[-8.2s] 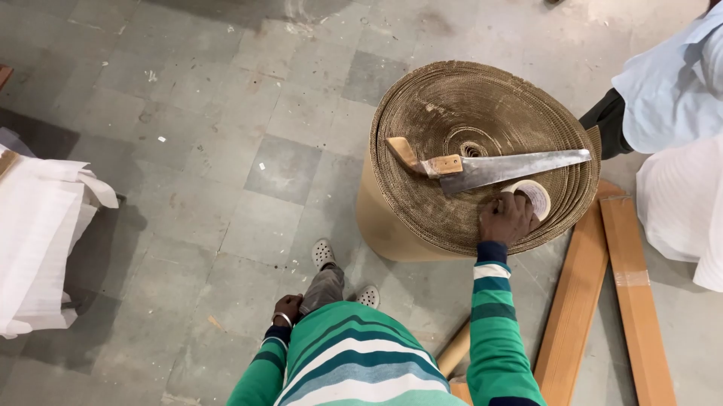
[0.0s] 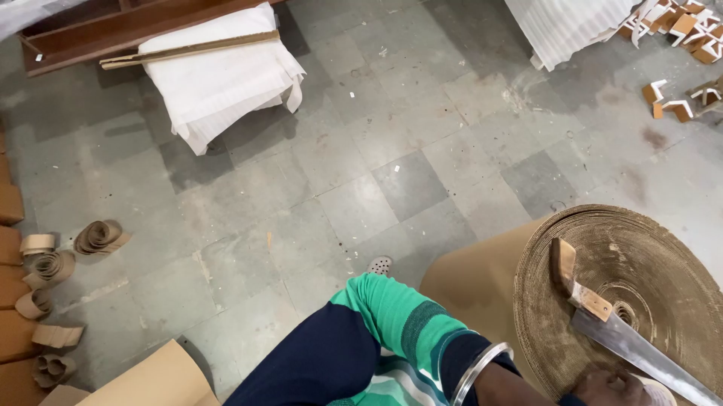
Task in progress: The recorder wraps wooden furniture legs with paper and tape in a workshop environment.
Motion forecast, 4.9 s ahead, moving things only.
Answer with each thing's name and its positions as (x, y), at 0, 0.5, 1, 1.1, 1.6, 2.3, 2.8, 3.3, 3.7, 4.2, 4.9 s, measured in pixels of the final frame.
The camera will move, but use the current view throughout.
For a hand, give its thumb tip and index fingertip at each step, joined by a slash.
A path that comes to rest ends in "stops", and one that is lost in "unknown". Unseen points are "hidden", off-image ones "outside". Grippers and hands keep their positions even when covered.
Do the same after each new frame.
left hand: (632, 385)/(624, 378) (616, 365)/(628, 366) outside outside (398, 285)/(398, 283) (346, 307)/(342, 309) (350, 278)/(350, 280) (365, 251)/(365, 255) (399, 231)/(397, 235) (388, 229)/(385, 233) (395, 224)/(392, 228)

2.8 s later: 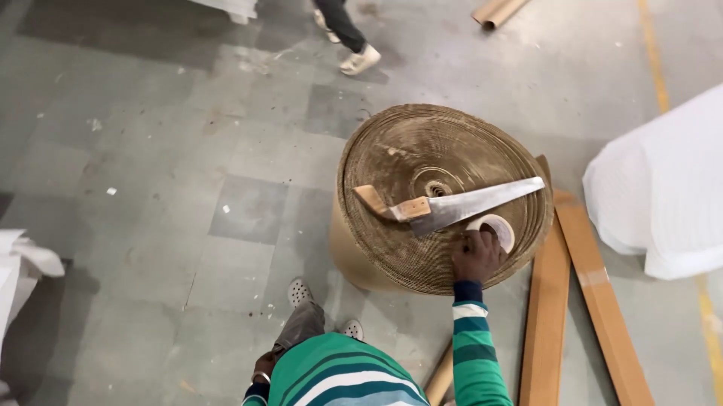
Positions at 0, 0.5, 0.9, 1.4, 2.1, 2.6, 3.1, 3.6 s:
left hand: (278, 347)/(281, 346) (265, 315)/(270, 316) (273, 272)/(275, 274) (264, 278)/(266, 282) (265, 269)/(266, 273) (264, 272)/(266, 274) (254, 275)/(258, 277) (257, 255)/(257, 260)

